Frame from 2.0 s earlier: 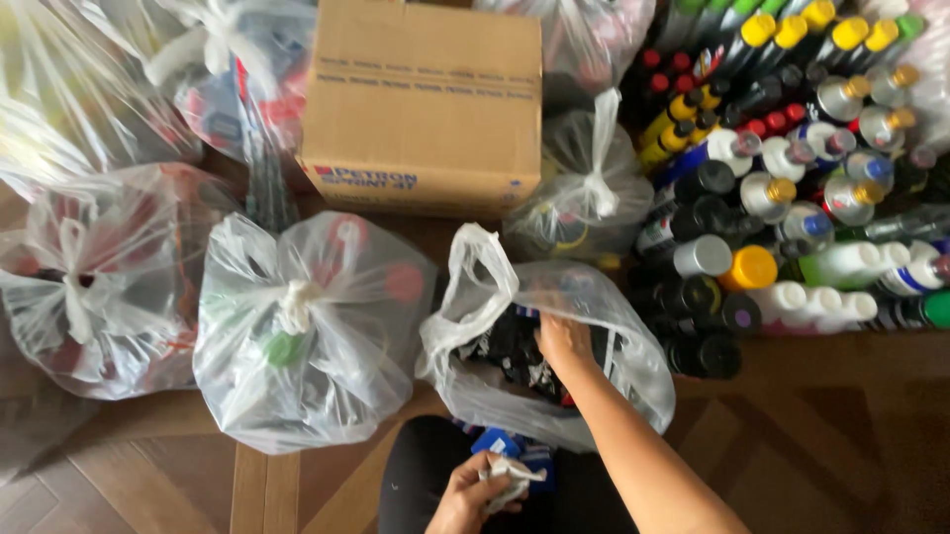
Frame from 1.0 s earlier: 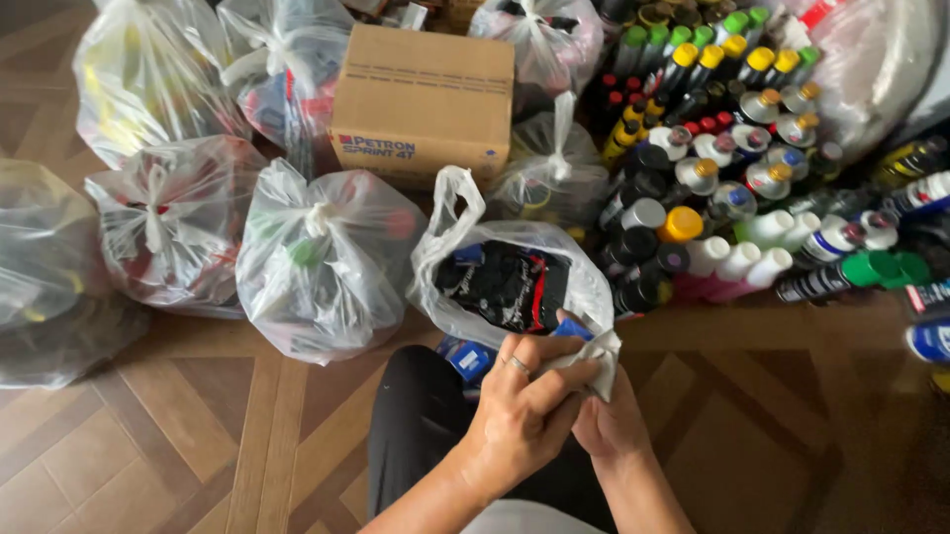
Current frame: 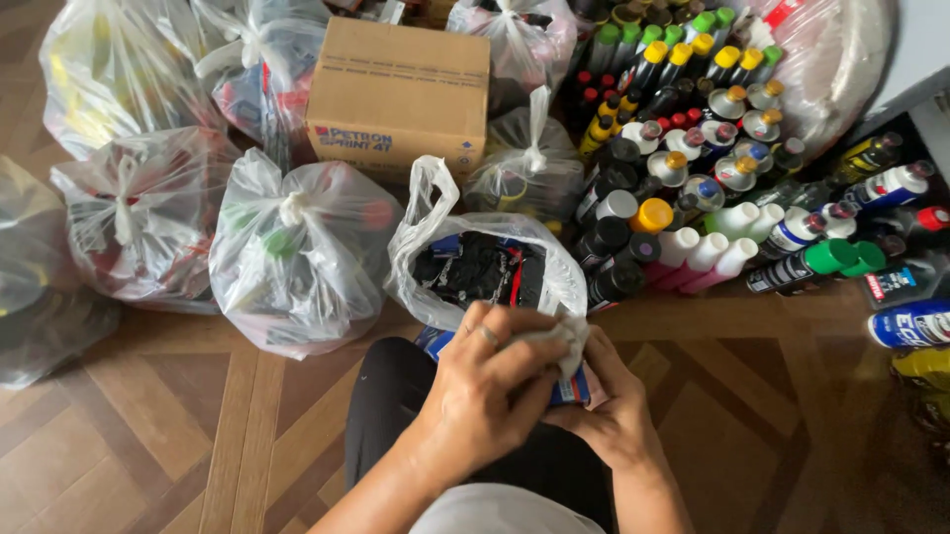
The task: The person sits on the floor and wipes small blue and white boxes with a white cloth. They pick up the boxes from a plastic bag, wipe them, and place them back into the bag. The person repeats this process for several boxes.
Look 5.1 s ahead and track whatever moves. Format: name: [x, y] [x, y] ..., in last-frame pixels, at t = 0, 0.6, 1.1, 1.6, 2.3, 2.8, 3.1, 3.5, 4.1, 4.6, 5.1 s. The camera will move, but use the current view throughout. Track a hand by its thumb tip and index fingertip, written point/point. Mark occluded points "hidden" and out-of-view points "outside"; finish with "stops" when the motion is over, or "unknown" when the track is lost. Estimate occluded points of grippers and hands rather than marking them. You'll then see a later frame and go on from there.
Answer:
white cloth: [566, 343] [567, 372] [497, 325] [533, 344] [518, 341] [520, 316] [554, 347] [530, 340] [512, 345] [487, 394] [459, 362]
small blue and white box: [572, 386] [566, 341] [552, 375] [581, 348] [577, 362] [563, 353] [585, 340] [577, 367] [535, 397] [503, 431] [486, 376]
left hand: [553, 368]/[569, 341] [559, 395]/[575, 378] [501, 326]/[505, 308] [533, 363]/[535, 340] [525, 356]/[528, 331] [520, 345]/[522, 315] [542, 373]/[553, 343] [524, 367]/[533, 344] [510, 362]/[519, 345] [506, 421]/[495, 389] [482, 378]/[462, 358]
right hand: [542, 420]/[562, 327] [541, 391]/[573, 306] [535, 422]/[575, 328] [551, 378]/[566, 305] [579, 394]/[559, 310] [570, 376]/[559, 322] [591, 358]/[561, 318] [575, 369]/[561, 312] [517, 431]/[533, 312] [492, 440]/[491, 348] [508, 381]/[522, 351]

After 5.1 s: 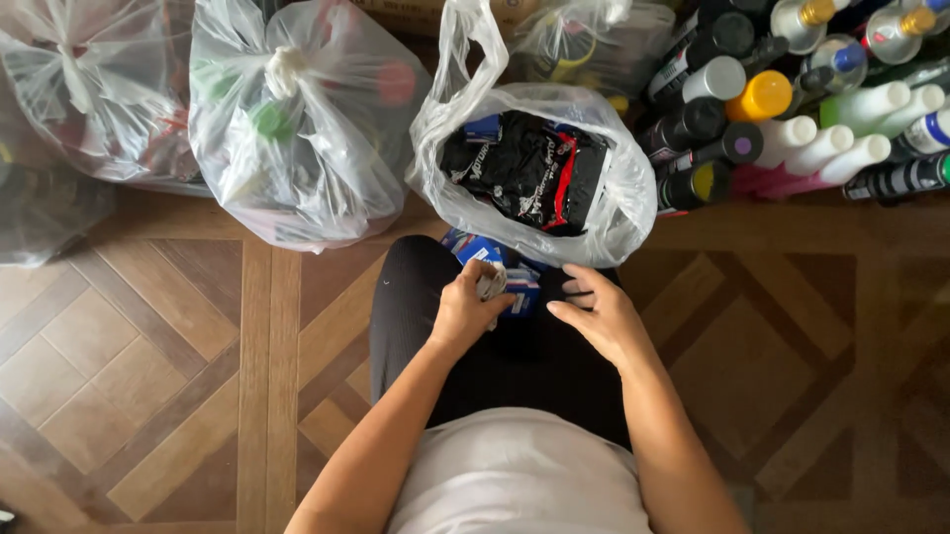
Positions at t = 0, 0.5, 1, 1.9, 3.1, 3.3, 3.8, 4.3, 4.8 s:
white cloth: [491, 280] [495, 269] [479, 259] [599, 288] [660, 318] [612, 252] [630, 282] [583, 295] [562, 267]
small blue and white box: hidden hidden hidden hidden [616, 323] [614, 295] [641, 271] [556, 267] [582, 262]
open translucent plastic bag with black packets: [530, 171] [523, 151] [521, 157] [532, 173] stops
left hand: [518, 302]/[495, 275] [503, 288]/[494, 261] [482, 279]/[478, 251] [579, 304]/[605, 273] [637, 322]/[681, 305] [593, 271]/[608, 233] [621, 310]/[635, 277] [576, 319]/[590, 295] [561, 296]/[570, 264]
right hand: [548, 308]/[566, 272] [560, 214]/[565, 200] [551, 116]/[578, 96] [552, 317]/[559, 259] [581, 349]/[594, 277] [600, 340]/[628, 258] [595, 284]/[644, 216] [534, 317]/[560, 259] [559, 289]/[585, 240]

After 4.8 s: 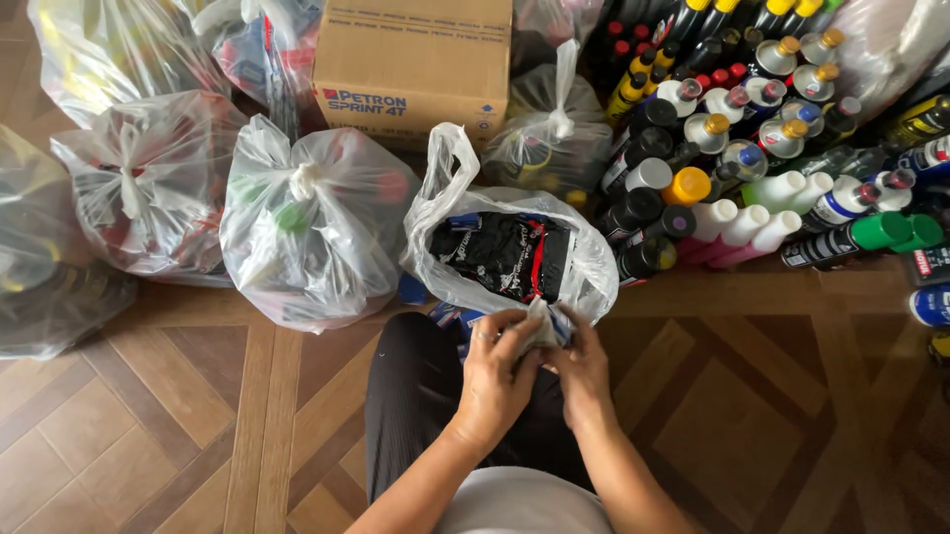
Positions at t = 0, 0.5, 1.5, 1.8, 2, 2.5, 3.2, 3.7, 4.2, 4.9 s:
white cloth: [536, 328] [554, 361] [522, 329] [494, 348] [454, 326] [453, 321] [451, 314] hidden hidden [427, 287]
small blue and white box: [557, 326] [550, 340] [540, 342] [518, 349] [487, 325] [494, 337] stops
small blue and white box: hidden hidden hidden hidden hidden hidden hidden hidden [471, 212] [491, 259]
small blue and white box: hidden hidden hidden hidden hidden hidden [464, 282] [470, 295] [476, 305] [442, 311]
left hand: [538, 353]/[542, 325] [543, 378]/[559, 362] [511, 356]/[521, 330] [506, 371]/[504, 319] [463, 338]/[455, 313] [471, 302]/[481, 281] [452, 322]/[452, 305] [481, 295]/[467, 299] [490, 307]/[467, 304] [447, 304]/[435, 304]
right hand: [539, 351]/[558, 308] [537, 376]/[541, 327] [566, 333]/[534, 334] [540, 337]/[516, 344] [516, 334]/[502, 336] [501, 306]/[502, 297] [482, 227]/[483, 223] [475, 207]/[487, 214] [454, 214]/[479, 182] [485, 274]/[488, 252]

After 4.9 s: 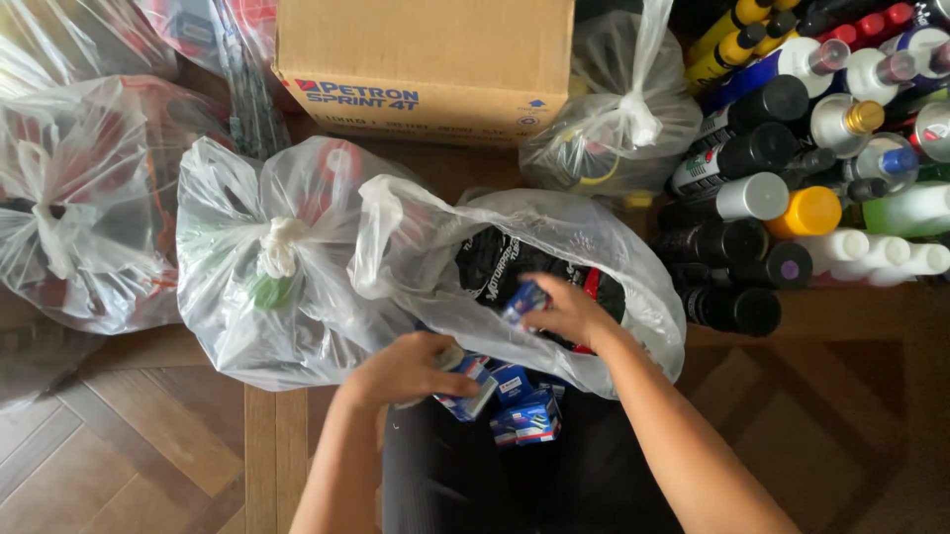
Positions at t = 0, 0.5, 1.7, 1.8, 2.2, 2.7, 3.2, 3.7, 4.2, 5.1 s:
white cloth: [448, 357] [504, 377] outside outside outside outside [594, 531] outside outside outside
small blue and white box: [524, 303] [598, 361] [626, 519] [632, 506] [635, 450] [630, 460] [624, 470] [624, 490] [636, 465] [626, 431]
left hand: [475, 391]/[458, 371] [524, 396]/[500, 352] outside outside outside outside outside/[608, 520] outside outside outside
right hand: [518, 328]/[520, 288] [608, 365]/[605, 318] outside/[615, 432] outside/[622, 446] [628, 475]/[641, 419] [576, 518]/[599, 439] [587, 521]/[612, 440] [575, 504]/[609, 453] [613, 515]/[657, 455] [659, 454]/[653, 446]

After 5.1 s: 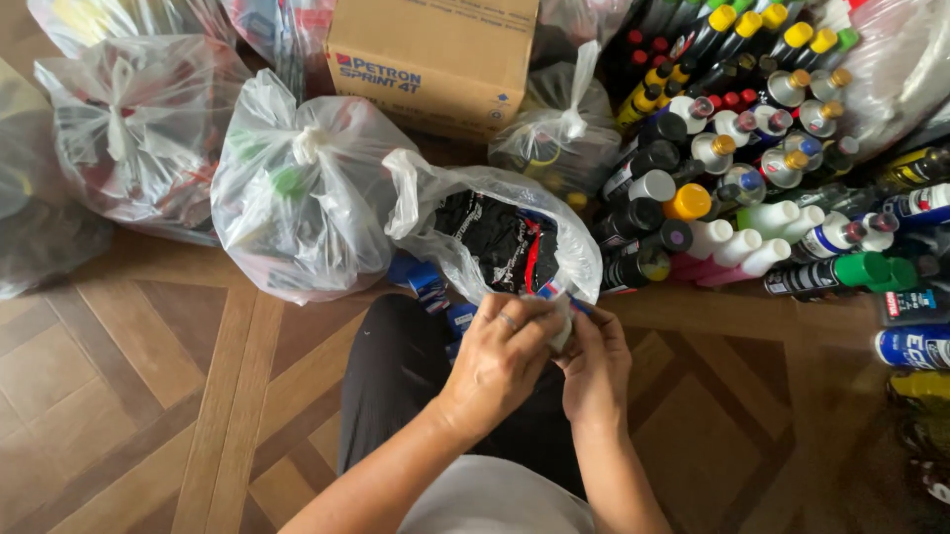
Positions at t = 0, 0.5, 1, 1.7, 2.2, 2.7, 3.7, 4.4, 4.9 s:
white cloth: [557, 320] [500, 322] [473, 329] [459, 303] [462, 295] [555, 298] [579, 311] [584, 312] [573, 299]
small blue and white box: [561, 300] [520, 330] [496, 345] hidden hidden hidden hidden hidden hidden
small blue and white box: hidden hidden hidden hidden [529, 223] [551, 347] [572, 334] [567, 327] [558, 323]
left hand: [553, 332]/[569, 318] [498, 332]/[507, 308] [483, 349]/[482, 307] [459, 321]/[456, 293] [453, 291]/[471, 272] [543, 317]/[569, 281] [551, 334]/[573, 288] [576, 319]/[592, 306] [565, 307]/[574, 286]
right hand: [583, 313]/[580, 313] [549, 320]/[529, 330] [512, 319]/[504, 330] [547, 203]/[552, 185] [521, 234]/[546, 206] [528, 362]/[545, 304] [533, 373]/[584, 283] [540, 339]/[565, 294] [536, 343]/[565, 277]

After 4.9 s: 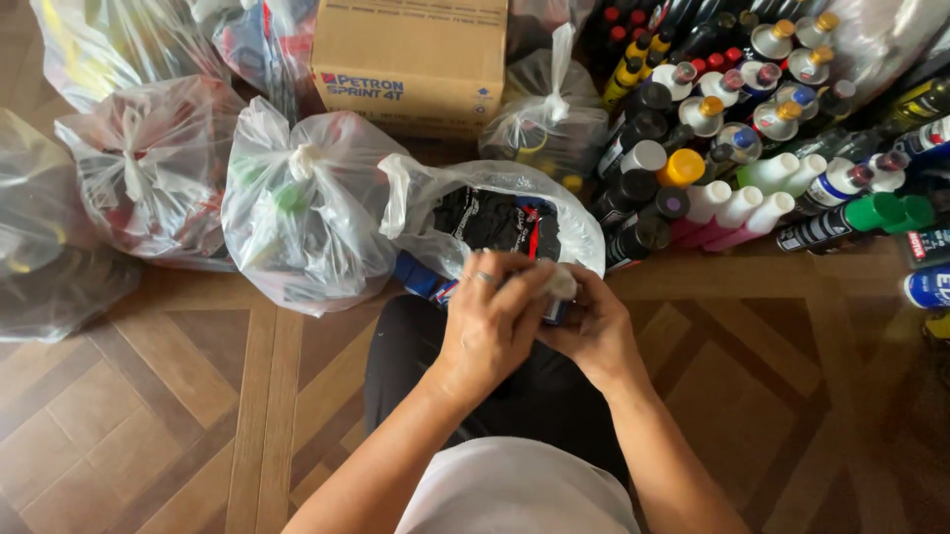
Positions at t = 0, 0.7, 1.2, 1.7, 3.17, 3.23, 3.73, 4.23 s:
white cloth: [555, 282] [557, 300] [551, 292] [508, 329] [456, 355] [458, 352] [444, 334] [451, 368]
small blue and white box: [557, 309] [558, 313] [567, 292] [547, 306] [491, 307] stops
open translucent plastic bag with black packets: [496, 223] [496, 223] [496, 223] [496, 223] [499, 214] [498, 212] [504, 250] [513, 276]
left hand: [549, 290]/[554, 269] [548, 305]/[557, 288] [545, 314]/[547, 287] [550, 340]/[555, 318] [473, 309]/[455, 279] [469, 310]/[454, 275] [469, 326]/[472, 311] [446, 366]/[453, 334]
right hand: [536, 329]/[556, 264] [533, 337]/[553, 276] [566, 311]/[565, 290] [562, 310]/[554, 314] [508, 288]/[511, 282] [511, 275]/[514, 268] [534, 198]/[537, 203] [544, 219]/[543, 215]

